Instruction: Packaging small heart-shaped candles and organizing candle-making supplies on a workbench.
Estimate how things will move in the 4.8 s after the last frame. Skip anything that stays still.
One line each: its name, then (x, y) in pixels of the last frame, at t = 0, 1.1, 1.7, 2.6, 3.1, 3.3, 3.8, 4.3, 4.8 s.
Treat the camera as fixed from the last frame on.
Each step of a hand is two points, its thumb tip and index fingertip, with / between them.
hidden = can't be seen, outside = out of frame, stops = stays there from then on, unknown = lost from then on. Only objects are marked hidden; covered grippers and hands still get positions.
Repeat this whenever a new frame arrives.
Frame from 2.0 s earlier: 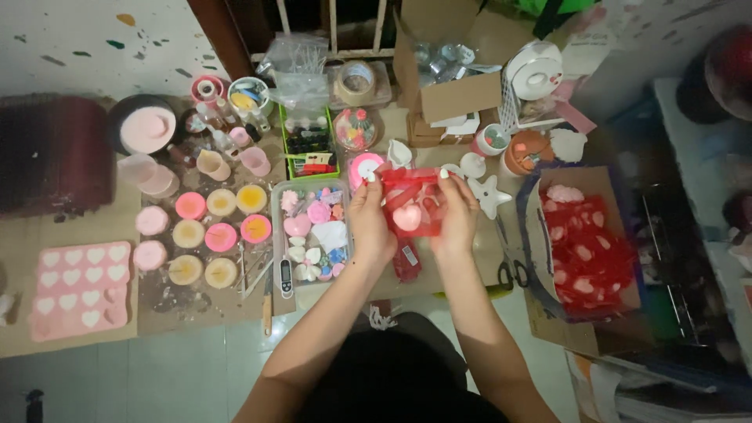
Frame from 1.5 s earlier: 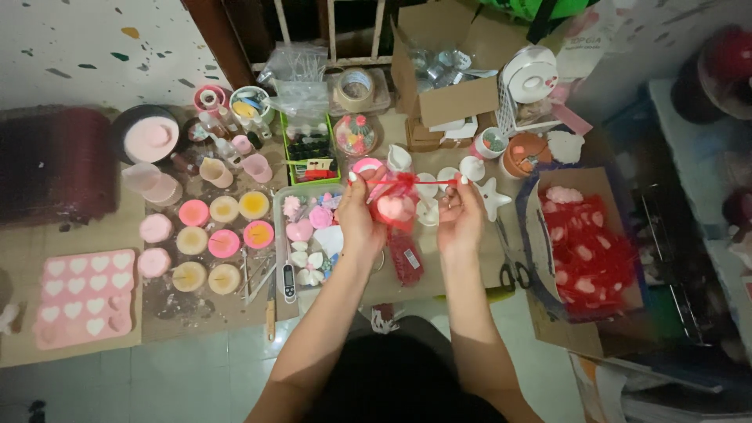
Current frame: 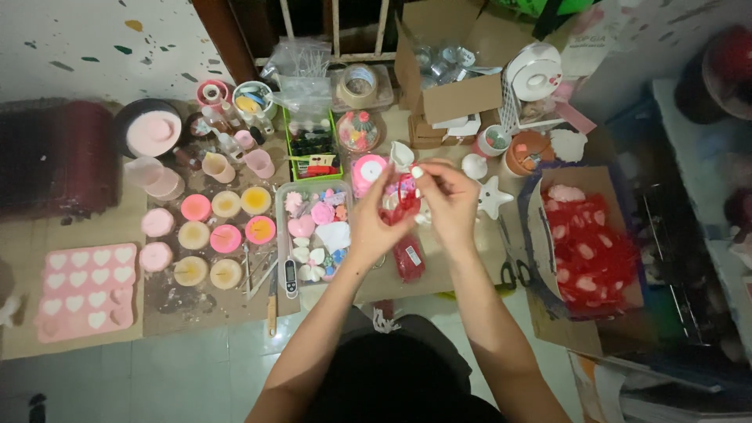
red organza pouch with a heart candle inside: (401, 206) (412, 226) (407, 223) (409, 217) (412, 213) (416, 216) (428, 214) (468, 251) hidden
left hand: (411, 213)/(390, 164) (409, 201)/(410, 202) (404, 200)/(410, 200) (400, 196)/(403, 195) (394, 189)/(398, 186) (393, 187)/(397, 187) (388, 182)/(391, 185) (450, 212)/(455, 210) (348, 212)/(348, 208)
right hand: (418, 176)/(418, 168) (421, 204)/(416, 198) (429, 208)/(418, 196) (429, 206)/(429, 198) (460, 210)/(460, 200) (475, 218)/(475, 211) (487, 231)/(487, 229) (489, 245)/(470, 230) (620, 238)/(630, 238)

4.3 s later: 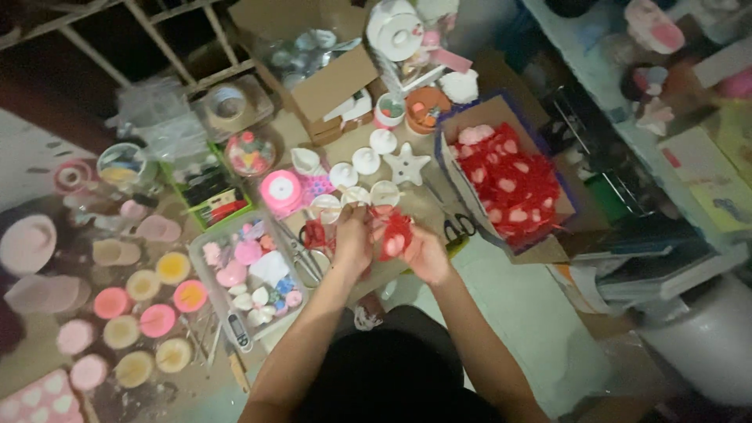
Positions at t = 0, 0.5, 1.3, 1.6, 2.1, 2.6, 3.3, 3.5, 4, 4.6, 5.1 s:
red organza drawstring pouch: (315, 234) (315, 234) (258, 329) (214, 360) (164, 361) (159, 289) (260, 257) (255, 256) (275, 272) (256, 266) (254, 268)
small white heart candle: hidden hidden hidden (261, 286) (236, 282) (204, 284) (288, 249) (301, 253) (304, 271) (307, 268) (304, 263)
left hand: (362, 203)/(368, 199) (262, 248)/(262, 242) (267, 330)/(250, 314) (232, 355)/(232, 355) (191, 356)/(181, 354) (203, 286)/(193, 278) (278, 263)/(288, 245) (288, 260)/(292, 242) (295, 256)/(309, 247) (299, 265)/(301, 247) (301, 268)/(298, 251)
right hand: (410, 221)/(387, 214) (534, 155)/(542, 152) (282, 308)/(282, 310) (263, 280)/(258, 271) (241, 283)/(239, 280) (224, 293)/(210, 284) (288, 262)/(302, 236) (303, 264)/(308, 241) (311, 284)/(310, 275) (315, 282)/(312, 277) (306, 276)/(314, 272)

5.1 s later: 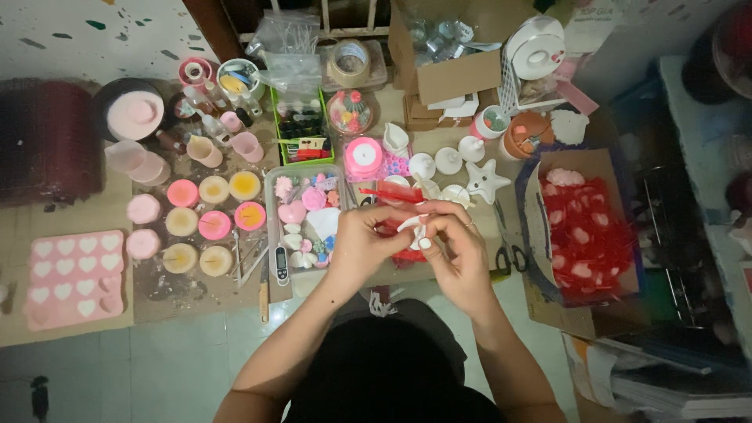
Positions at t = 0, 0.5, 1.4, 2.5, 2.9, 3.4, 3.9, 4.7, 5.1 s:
red organza drawstring pouch: (398, 211) (396, 210) (403, 214) (405, 228) (407, 234) (412, 232) (408, 215) (394, 210) (383, 206)
small white heart candle: (417, 228) (415, 227) (418, 240) (426, 207) (418, 201) (408, 229) (399, 225) (387, 214) (375, 207)
left hand: (408, 232)/(411, 215) (405, 232)/(410, 215) (400, 218)/(406, 209) (406, 241)/(406, 185) (404, 211)/(414, 213) (404, 199)/(416, 208) (377, 182)/(396, 169) (358, 179)/(379, 165) (348, 175)/(368, 169)
right hand: (419, 239)/(426, 239) (416, 235)/(428, 227) (430, 248)/(429, 235) (443, 215)/(441, 195) (425, 204)/(425, 193) (427, 215)/(421, 203) (439, 201)/(438, 189) (458, 193)/(455, 191) (460, 192)/(460, 189)

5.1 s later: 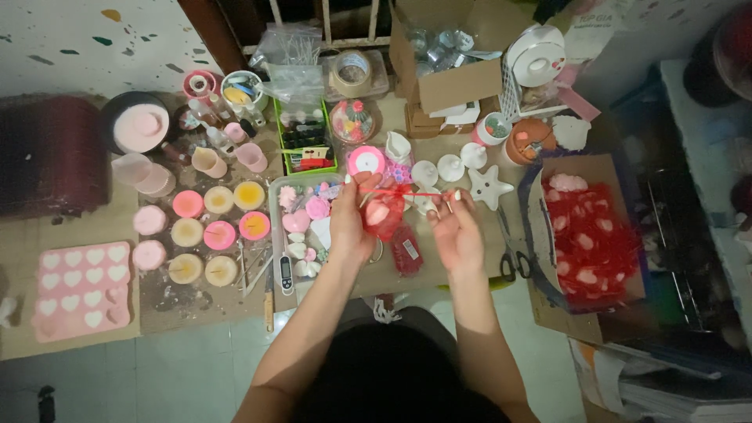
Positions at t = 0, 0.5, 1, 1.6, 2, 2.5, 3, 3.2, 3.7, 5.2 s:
red organza drawstring pouch: (384, 211) (386, 214) (394, 227) (396, 226) (394, 221) (393, 227) stops
small white heart candle: (376, 213) (380, 219) (384, 220) (388, 222) (390, 223) (388, 232) (391, 235) (390, 235) (392, 238) (389, 232)
left hand: (349, 181)/(368, 176) (366, 190)/(373, 175) (386, 208)/(389, 193) (389, 196)/(394, 195) (382, 197)/(387, 194) (383, 199)/(387, 200) (385, 200)/(388, 199) (388, 202)/(393, 202) (393, 206)/(399, 207) (377, 194)/(381, 197)
right hand: (460, 197)/(460, 194) (424, 191)/(421, 187) (386, 204)/(385, 192) (400, 200)/(400, 198) (407, 191)/(410, 181) (412, 213)/(403, 197) (406, 225)/(401, 220) (399, 226)/(402, 215) (406, 214)/(405, 206) (409, 228)/(410, 219)

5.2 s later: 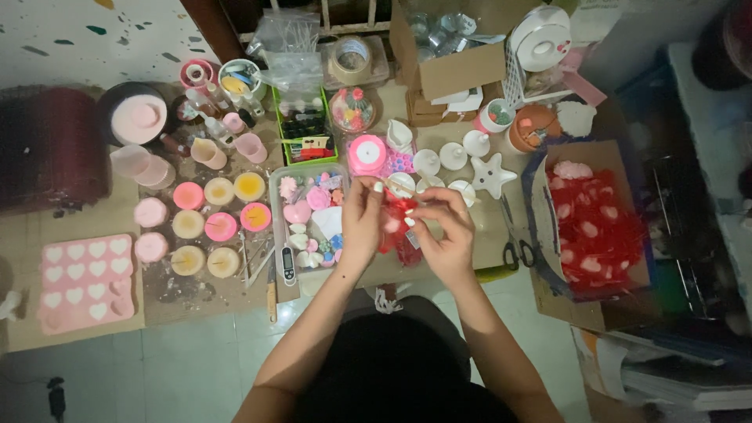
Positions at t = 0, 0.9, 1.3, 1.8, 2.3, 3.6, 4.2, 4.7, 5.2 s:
red organza drawstring pouch: (394, 223) (390, 224) (409, 226) (605, 221) hidden hidden hidden hidden hidden
small white heart candle: (390, 224) (385, 230) (407, 236) hidden hidden hidden hidden hidden hidden
labelled plastic pack of red pouches: (409, 244) (409, 244) (409, 244) (409, 244) (409, 244) (403, 247) (407, 238) (404, 225) (404, 221)
left hand: (378, 185)/(382, 188) (349, 181)/(362, 187) (368, 182)/(376, 184) (397, 203)/(402, 202) (314, 236)/(316, 234) (401, 266)/(406, 230) (393, 263)/(401, 228) (392, 249)/(395, 216) (389, 249)/(393, 215)
right hand: (411, 221)/(412, 212) (427, 249)/(434, 254) (451, 256)/(458, 260) (629, 211)/(634, 213) (516, 203)/(516, 197) (424, 240)/(417, 229) (422, 231)/(430, 213) (419, 218)/(421, 202) (417, 215)/(419, 198)

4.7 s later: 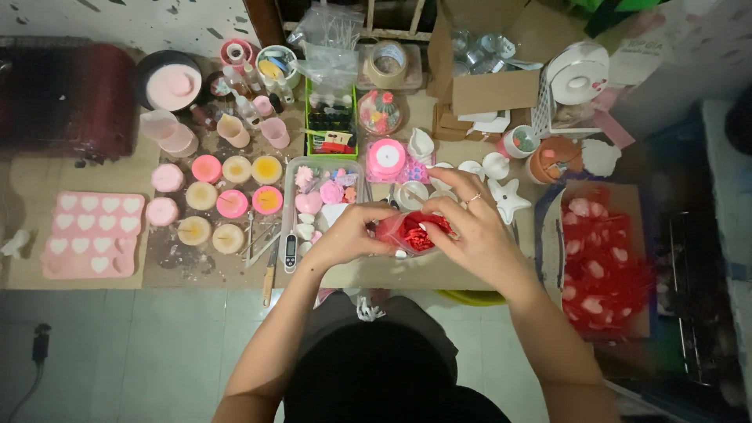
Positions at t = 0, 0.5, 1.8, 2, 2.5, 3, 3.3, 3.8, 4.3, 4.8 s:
labelled plastic pack of red pouches: (410, 231) (410, 228) (409, 230) (410, 229) (423, 242) (396, 256) (414, 244) stops
bunch of empty red organza pouches: hidden hidden hidden hidden (429, 214) (458, 200) (408, 222) (384, 202) stops
single empty red organza pouch: hidden hidden hidden hidden hidden hidden hidden hidden (250, 222) (271, 245)
left hand: (395, 254)/(402, 223) (392, 253)/(401, 221) (393, 250)/(406, 221) (396, 251)/(409, 221) (425, 220)/(425, 220) (400, 227)/(392, 230) (405, 242)/(397, 230) (343, 246)/(324, 234) (251, 220)/(251, 222) (263, 242)/(271, 234)
right hand: (425, 227)/(430, 211) (424, 224)/(429, 207) (432, 227)/(425, 217) (430, 232)/(427, 219) (431, 220)/(432, 208) (477, 199)/(474, 190) (429, 223)/(427, 219) (407, 195)/(405, 183) (322, 211)/(322, 202) (314, 202)/(315, 194)

